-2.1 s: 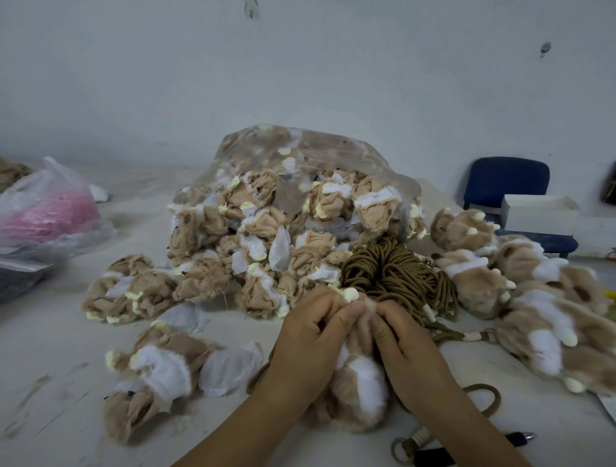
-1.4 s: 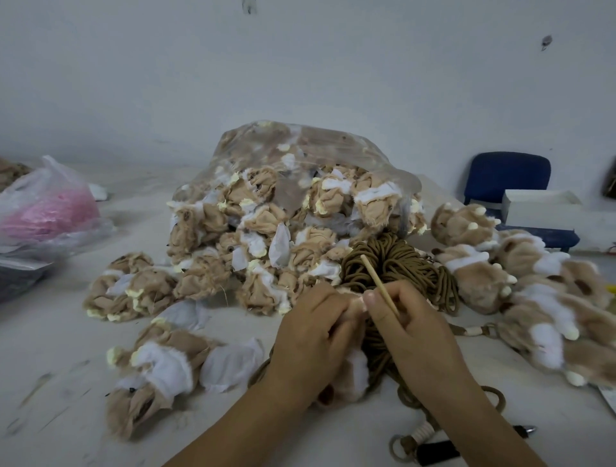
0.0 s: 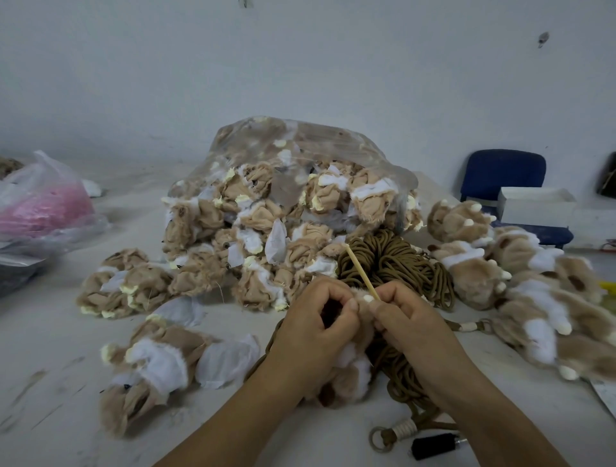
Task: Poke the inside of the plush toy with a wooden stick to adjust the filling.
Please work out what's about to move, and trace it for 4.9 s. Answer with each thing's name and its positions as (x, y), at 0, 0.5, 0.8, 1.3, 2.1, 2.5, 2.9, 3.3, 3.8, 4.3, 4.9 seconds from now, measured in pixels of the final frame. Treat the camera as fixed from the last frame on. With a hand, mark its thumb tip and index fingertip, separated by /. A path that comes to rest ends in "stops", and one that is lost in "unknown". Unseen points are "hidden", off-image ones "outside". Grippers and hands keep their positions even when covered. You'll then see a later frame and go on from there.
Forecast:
thin wooden stick: (377, 298) (379, 297) (378, 295) (379, 297) (379, 296) (380, 293) (378, 301) (377, 302) (395, 292) (413, 320) hidden
tan and white plush toy: (350, 352) (350, 352) (349, 353) (348, 355) (345, 356) (343, 355) (342, 357) (341, 357) (325, 323) (318, 320) (338, 344)
left hand: (356, 302)/(357, 308) (358, 303)/(357, 308) (354, 297)/(357, 311) (358, 305)/(360, 311) (365, 307)/(359, 312) (356, 307)/(353, 312) (358, 310)/(355, 312) (354, 309)/(354, 312) (311, 271)/(325, 273) (295, 263)/(317, 269) (342, 289)/(353, 294)
right hand: (361, 301)/(365, 315) (370, 296)/(369, 314) (377, 298)/(367, 314) (366, 291)/(367, 316) (372, 303)/(365, 316) (376, 303)/(367, 314) (354, 302)/(358, 314) (355, 306)/(365, 324) (398, 285)/(371, 303) (373, 305)/(359, 299) (370, 307)/(360, 311)

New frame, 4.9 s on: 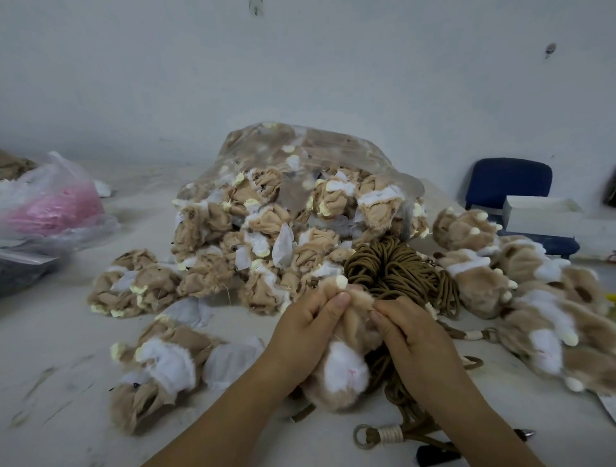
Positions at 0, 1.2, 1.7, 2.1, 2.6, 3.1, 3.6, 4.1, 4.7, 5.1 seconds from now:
thin wooden stick: hidden hidden (399, 311) (400, 310) (398, 314) (413, 295) (390, 322) (399, 314) (434, 265) (429, 256)
tan and white plush toy: (344, 347) (353, 349) (359, 336) (356, 332) (350, 340) (342, 346) (357, 354) (358, 352) (349, 339) (347, 336)
tan and white plush toy: (546, 328) (546, 328) (546, 328) (546, 328) (546, 328) (546, 328) (546, 328) (546, 328) (510, 345) (470, 301)
left hand: (349, 293)/(359, 298) (340, 291)/(349, 303) (366, 298)/(367, 303) (355, 283)/(357, 290) (345, 275)/(342, 299) (353, 292)/(343, 303) (365, 313)/(370, 309) (368, 319)/(373, 298) (338, 310)/(365, 305) (342, 293)/(358, 284)
right hand: (375, 312)/(366, 315) (374, 305)/(364, 310) (382, 302)/(372, 303) (386, 301)/(375, 313) (381, 303)/(377, 318) (395, 296)/(399, 312) (364, 312)/(370, 318) (374, 306)/(379, 312) (427, 289)/(420, 301) (425, 284)/(417, 294)

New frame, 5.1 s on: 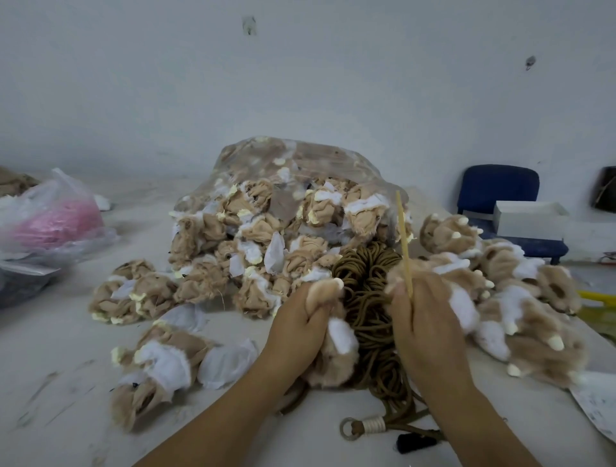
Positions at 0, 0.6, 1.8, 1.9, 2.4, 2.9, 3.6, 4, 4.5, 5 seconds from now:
thin wooden stick: (405, 258) (404, 280) (420, 301) (424, 293) (407, 295) (425, 292) (427, 297) (433, 312) (445, 313) (449, 314)
tan and white plush toy: (332, 335) (328, 354) (325, 349) (317, 337) (313, 353) (320, 367) (308, 348) (300, 372) (317, 350) (222, 420)
tan and white plush toy: (438, 297) (366, 297) (359, 303) (340, 286) (351, 297) (361, 291) (323, 295) (354, 334) (327, 299) (298, 405)
left hand: (328, 296)/(341, 286) (337, 304)/(344, 299) (329, 289)/(333, 288) (311, 278)/(316, 279) (325, 285)/(333, 286) (353, 315)/(344, 268) (294, 275)/(302, 289) (332, 271)/(346, 296) (270, 257)/(305, 275) (339, 360)/(293, 374)
right hand: (401, 284)/(396, 294) (368, 302)/(352, 290) (396, 283)/(384, 294) (394, 278)/(380, 296) (364, 302)/(358, 308) (380, 299)/(376, 299) (407, 277)/(378, 295) (432, 282)/(405, 309) (404, 283)/(381, 288) (406, 286)/(380, 296)

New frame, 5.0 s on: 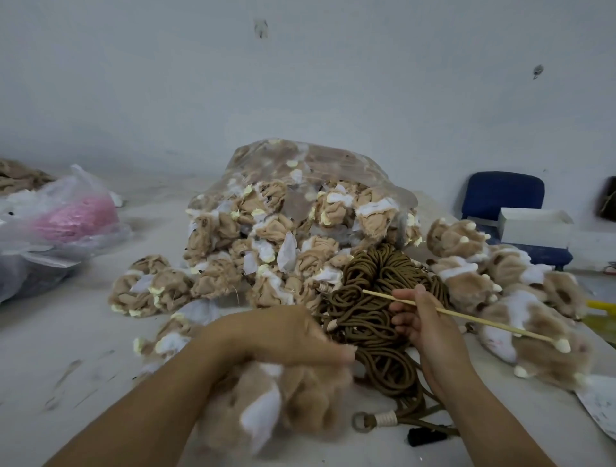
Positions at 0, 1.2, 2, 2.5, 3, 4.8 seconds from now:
tan and white plush toy: (248, 404) (82, 393) stops
tan and white plush toy: (313, 397) (288, 419) (288, 419) (288, 419) hidden hidden
inside-out beige plush toy skin: (173, 347) (173, 347) (173, 347) (173, 347) (173, 347) (384, 272)
left hand: (356, 354)/(309, 367) (318, 252)/(320, 245) (312, 268)/(310, 253) (354, 239)/(366, 223) (339, 280)/(346, 260) (403, 252)/(393, 284)
right hand: (417, 286)/(391, 296) (409, 289)/(379, 301) (410, 293)/(380, 309) (413, 294)/(384, 310) (409, 294)/(381, 311) (399, 276)/(389, 283)

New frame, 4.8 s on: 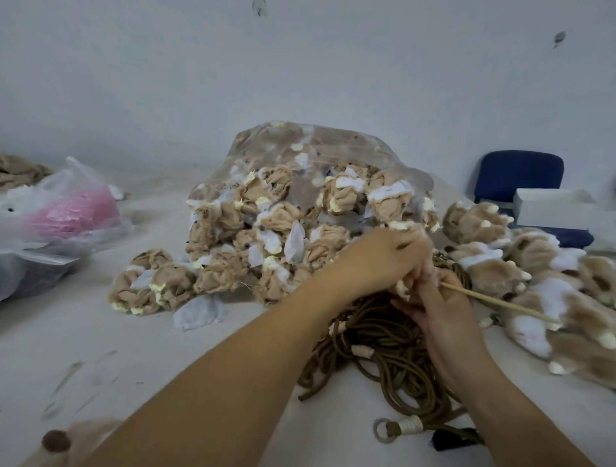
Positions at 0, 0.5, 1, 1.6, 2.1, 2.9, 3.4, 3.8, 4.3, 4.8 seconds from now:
thin wooden stick: (486, 299) (483, 317) (479, 337) (444, 352) (449, 325) (436, 332) (423, 335) (436, 338) (432, 335) (447, 340)
inside-out beige plush toy skin: (409, 265) (410, 261) (410, 256) (379, 287) (380, 296) (387, 305) (383, 305) (383, 314) (369, 287) (393, 291)

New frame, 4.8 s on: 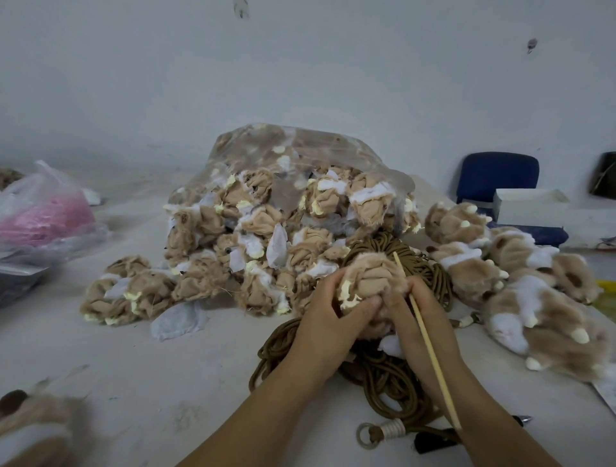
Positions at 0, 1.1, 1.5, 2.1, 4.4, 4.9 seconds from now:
thin wooden stick: (427, 341) (427, 338) (445, 337) (412, 340) hidden (412, 343)
inside-out beige plush toy skin: (372, 294) (374, 292) (370, 301) (352, 283) hidden (347, 306)
left hand: (377, 293)/(365, 266) (360, 274)/(374, 264) (338, 269)/(356, 284) (341, 272)/(352, 281) unknown
right hand: (383, 286)/(383, 299) (384, 284)/(386, 287) (399, 279)/(395, 287) (372, 290)/(374, 283) unknown

